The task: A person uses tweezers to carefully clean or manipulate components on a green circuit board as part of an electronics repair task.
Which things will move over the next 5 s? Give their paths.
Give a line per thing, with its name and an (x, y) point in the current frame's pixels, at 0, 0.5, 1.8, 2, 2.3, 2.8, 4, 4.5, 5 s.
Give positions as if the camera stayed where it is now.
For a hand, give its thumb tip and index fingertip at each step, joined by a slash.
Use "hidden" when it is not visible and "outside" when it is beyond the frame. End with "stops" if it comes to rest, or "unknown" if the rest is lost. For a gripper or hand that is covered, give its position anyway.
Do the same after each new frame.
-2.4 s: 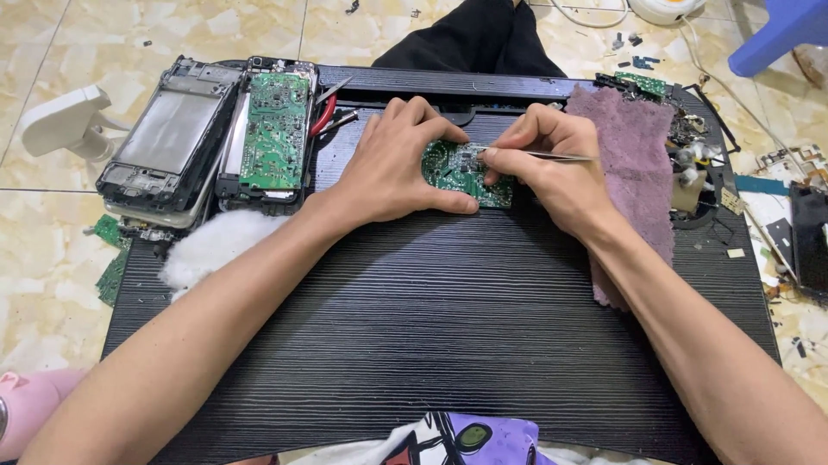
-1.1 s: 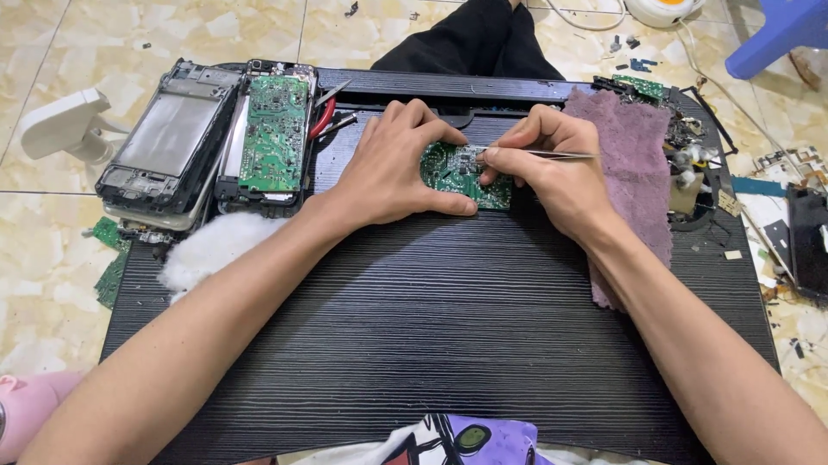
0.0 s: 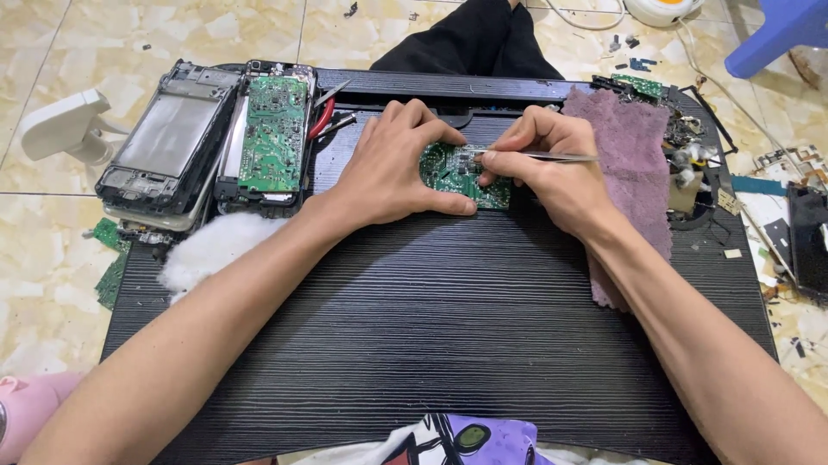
small green circuit board: (464, 177) (463, 176) (482, 154) (481, 150) (477, 138) (463, 136) (470, 114) (418, 68) (381, 52)
metal tweezers: (536, 155) (532, 154) (576, 126) (576, 126) (570, 128) (566, 128) (563, 137) (586, 176) (460, 197)
purple cloth: (627, 181) (627, 181) (627, 181) (627, 181) (627, 181) (627, 181) (627, 181) (610, 197) (503, 193)
left hand: (473, 212)/(459, 147) (472, 210)/(457, 146) (463, 159)/(473, 150) (464, 149)/(471, 144) (448, 146)/(462, 141) (455, 148)/(467, 146) (438, 116)/(458, 113) (403, 92)/(398, 70) (361, 72)/(356, 47)
right hand: (483, 159)/(503, 155) (484, 157)/(501, 154) (548, 98)/(548, 100) (547, 97)/(544, 99) (545, 99)/(536, 102) (540, 99)/(534, 103) (529, 96)/(509, 109) (576, 167)/(569, 142) (442, 202)/(427, 172)

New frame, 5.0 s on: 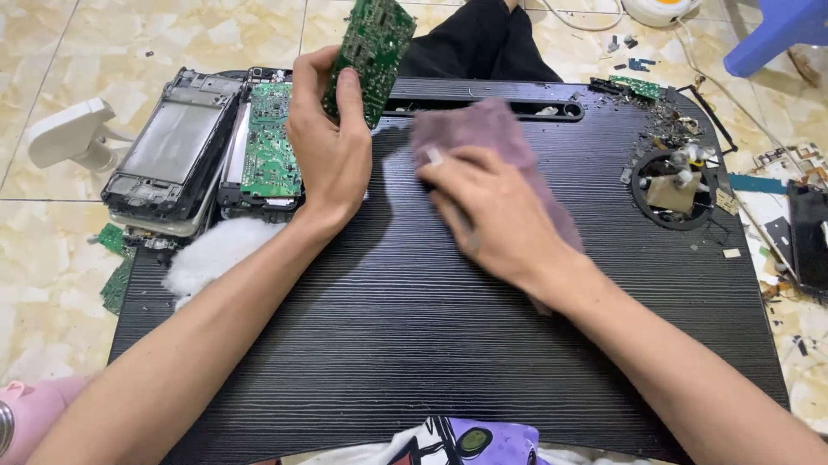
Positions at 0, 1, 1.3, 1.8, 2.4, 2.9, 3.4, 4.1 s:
small green circuit board: (371, 57) (462, 165) stops
metal tweezers: (453, 196) (560, 139) (548, 145) (535, 145) stops
purple cloth: (495, 191) (615, 176) stops
left hand: (352, 77)/(347, 52) (475, 209)/(456, 125) (473, 209)/(457, 130) (475, 211)/(456, 134) stops
right hand: (436, 202)/(420, 172) (507, 130)/(507, 116) (491, 140)/(502, 130) (481, 148)/(492, 132) (482, 149)/(498, 138) (480, 152)/(496, 142) stops

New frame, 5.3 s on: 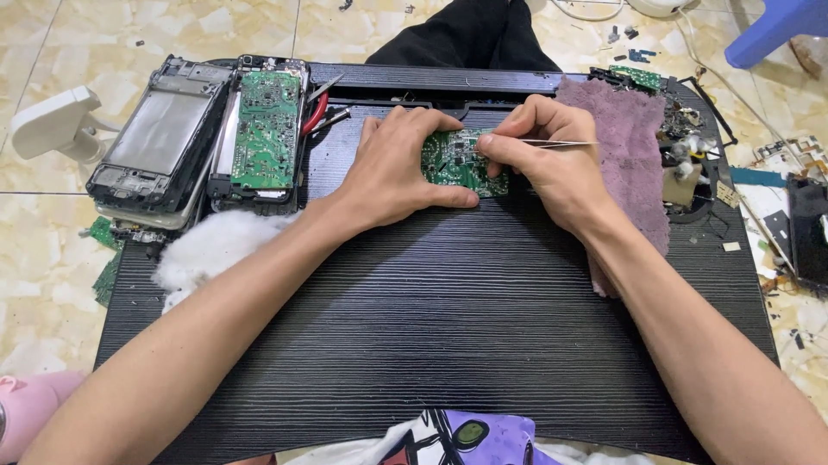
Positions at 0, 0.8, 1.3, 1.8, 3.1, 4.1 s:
metal tweezers: (537, 142) (529, 153) (525, 161) stops

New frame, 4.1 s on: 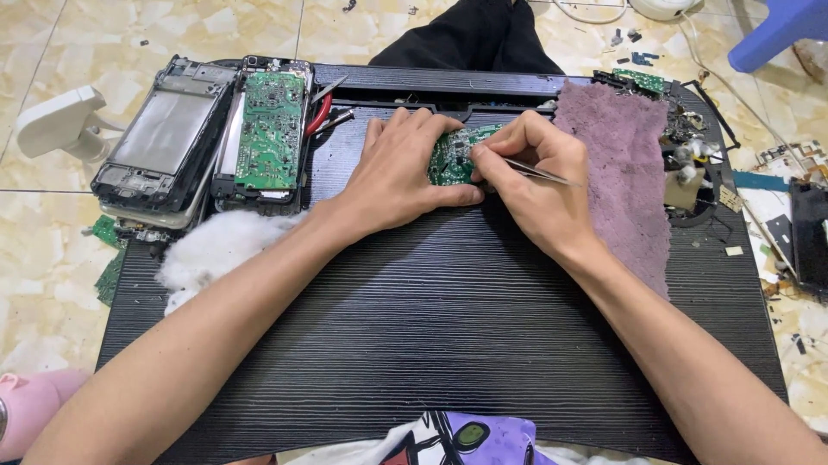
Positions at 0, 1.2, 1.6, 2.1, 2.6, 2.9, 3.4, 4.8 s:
metal tweezers: (521, 165) (522, 165) (521, 165) (511, 177) (527, 146) (527, 152) (523, 156) (518, 162)
right hand: (478, 150)/(492, 158) (476, 149)/(491, 155) (477, 148)/(492, 154) (470, 152)/(484, 160) (482, 127)/(497, 130) (478, 146)/(495, 139) (479, 149)/(491, 144) (477, 149)/(489, 151)

